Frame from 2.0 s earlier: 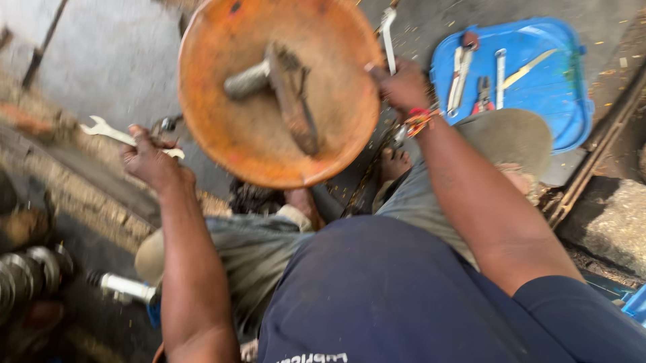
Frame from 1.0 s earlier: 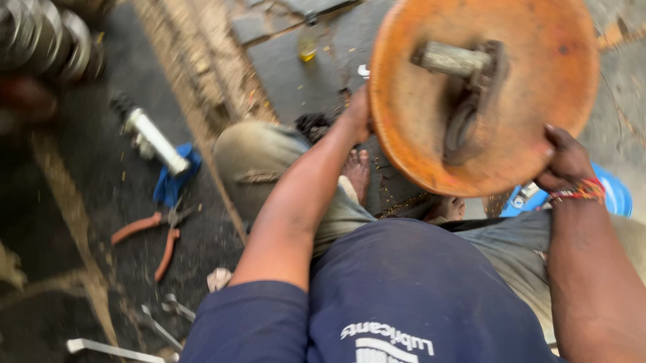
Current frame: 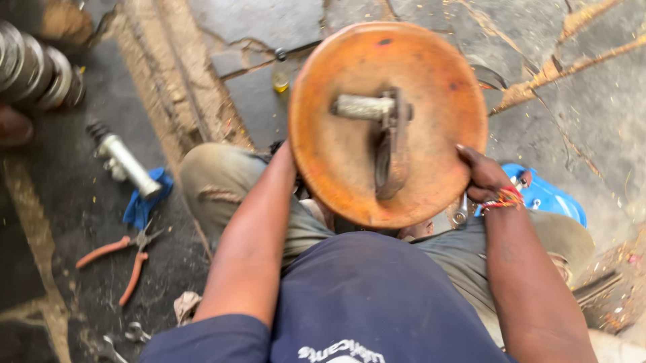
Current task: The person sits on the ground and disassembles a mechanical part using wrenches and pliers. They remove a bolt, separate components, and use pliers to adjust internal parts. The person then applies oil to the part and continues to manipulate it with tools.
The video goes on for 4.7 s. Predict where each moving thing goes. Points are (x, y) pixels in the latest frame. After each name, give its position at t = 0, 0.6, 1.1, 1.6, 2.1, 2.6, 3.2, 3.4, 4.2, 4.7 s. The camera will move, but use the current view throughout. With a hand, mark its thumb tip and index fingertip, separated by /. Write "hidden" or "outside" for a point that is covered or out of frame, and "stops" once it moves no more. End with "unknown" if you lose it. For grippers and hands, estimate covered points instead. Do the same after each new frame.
round orange basin: (388, 123) (414, 127) stops
grimy metal cylinder with rubber boot: (365, 107) (384, 104) (399, 105) (392, 110) (394, 113) (391, 120) (391, 121) (397, 118) stops
rusty metal bracket: (393, 146) (415, 149) stops
short open-end wrench: hidden (294, 63) (397, 88) (392, 98) (389, 99) (387, 104) (370, 110) (370, 119) (371, 149) (373, 147)
long offset ring wrench: (461, 210) (563, 121) (491, 78) (476, 75) (446, 153) (444, 156) (442, 156) (444, 156) (446, 154) (471, 104)
left hand: (309, 104)/(319, 109) (307, 59)/(303, 76) (396, 129)/(393, 84) (386, 137)/(393, 88) (389, 134)/(391, 93) (388, 137)/(391, 97) (386, 125)/(387, 110) (382, 135)/(379, 124) (382, 115)/(384, 102) (386, 131)/(390, 111)
right hand: (460, 146)/(442, 149) (561, 109)/(549, 123) (489, 56)/(470, 79) (464, 69)/(455, 78) (431, 134)/(433, 126) (427, 135)/(431, 123) (427, 133)/(430, 120) (429, 132)/(431, 120) (430, 129)/(432, 111) (448, 88)/(442, 105)

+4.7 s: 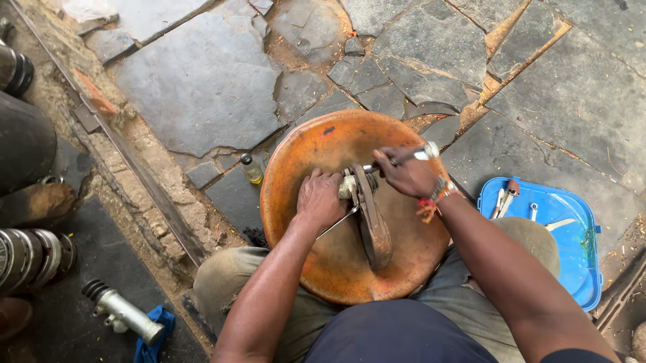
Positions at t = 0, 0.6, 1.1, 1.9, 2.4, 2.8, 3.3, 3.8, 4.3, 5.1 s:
long offset ring wrench: (401, 159) (412, 191) (393, 152) (398, 188) (389, 148) (405, 211) (391, 140) (400, 150) (413, 199) (406, 212)
right hand: (376, 154)/(379, 166) (392, 169)/(391, 171) (373, 148)/(375, 166) (372, 177)/(372, 180) (368, 145)/(375, 166) (386, 196)/(390, 194) (374, 136)/(379, 163) (380, 143)/(385, 167) (396, 189)/(394, 188) (387, 200)/(388, 200)

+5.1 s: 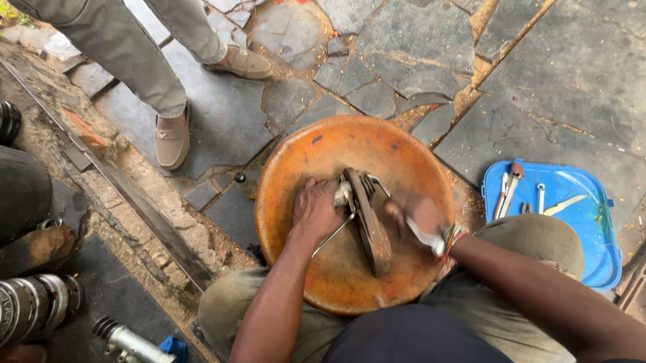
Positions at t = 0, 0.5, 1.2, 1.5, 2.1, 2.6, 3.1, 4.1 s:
short open-end wrench: (334, 233) (334, 233) (334, 234) (332, 233) (332, 234) (337, 234) (339, 234) (349, 229)
long offset ring wrench: (406, 215) (393, 147) (411, 176) (390, 144) (405, 170) (401, 214) (415, 230) (407, 249)
right hand: (385, 204)/(387, 204) (372, 141)/(380, 169) (390, 169)/(393, 181) (371, 143)/(377, 163) (388, 161)/(390, 174) (389, 218)/(388, 207) (419, 238)/(405, 221) (400, 153)/(392, 155)

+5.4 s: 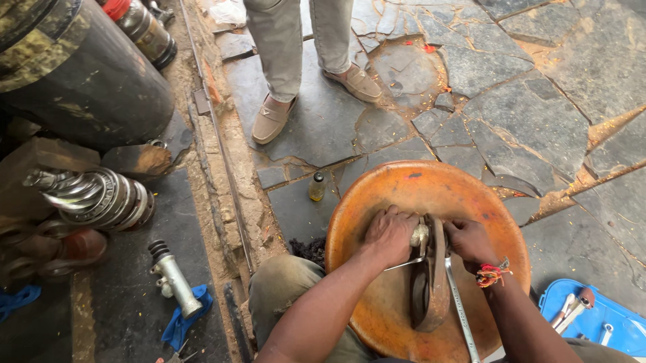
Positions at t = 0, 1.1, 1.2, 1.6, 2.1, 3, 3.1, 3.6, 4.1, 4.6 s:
grimy metal cylinder with rubber boot: (418, 234) (415, 232) (417, 233) (426, 228) (424, 226) (416, 215) (409, 207) (429, 231) (436, 236) (425, 227)
rusty metal bracket: (432, 275) (432, 275) (432, 275) (432, 275) (432, 275) (442, 266) (441, 267) (450, 275) stops
short open-end wrench: (403, 264) (396, 263) (399, 263) (413, 257) (415, 254) (433, 274) stops
small bolt with nut: hidden hidden hidden hidden hidden hidden hidden hidden (450, 229) (442, 241)
left hand: (399, 242)/(415, 217) (403, 232)/(412, 220) (404, 234)/(414, 221) (407, 233)/(417, 218) (401, 235)/(410, 212) (393, 229)/(395, 202) (393, 224)/(390, 196) (426, 241)/(437, 219) (427, 230)/(445, 214) (422, 211)/(429, 203)
right hand: (443, 224)/(441, 229) (441, 218)/(437, 217) (442, 216)/(437, 216) (447, 217)/(444, 214) (468, 226)/(463, 221) (435, 242)/(438, 238) (435, 242)/(438, 240) (465, 225)/(456, 213) (453, 231)/(450, 210) (454, 241)/(451, 222)

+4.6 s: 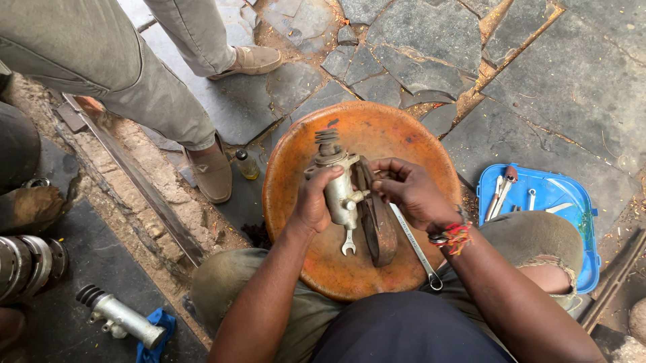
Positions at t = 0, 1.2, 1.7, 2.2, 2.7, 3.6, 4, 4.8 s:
grimy metal cylinder with rubber boot: (338, 186) (342, 182) (341, 166) stops
small bolt with nut: (367, 190) (374, 177) (375, 177) (379, 173) (377, 175) (378, 179) stops
left hand: (338, 168)/(345, 158) (355, 187)/(342, 167) (364, 175)/(363, 167) (369, 174)/(367, 176) (365, 175)/(365, 175) (367, 179)/(368, 176) (368, 181)/(369, 174) (367, 189)/(366, 175)
right hand: (378, 185)/(370, 168) (387, 174)/(384, 170) (387, 179)/(377, 165) (394, 176)/(391, 164) (393, 178)/(386, 166) (389, 176)/(391, 193) (389, 182)/(389, 188) (391, 176)/(386, 194)

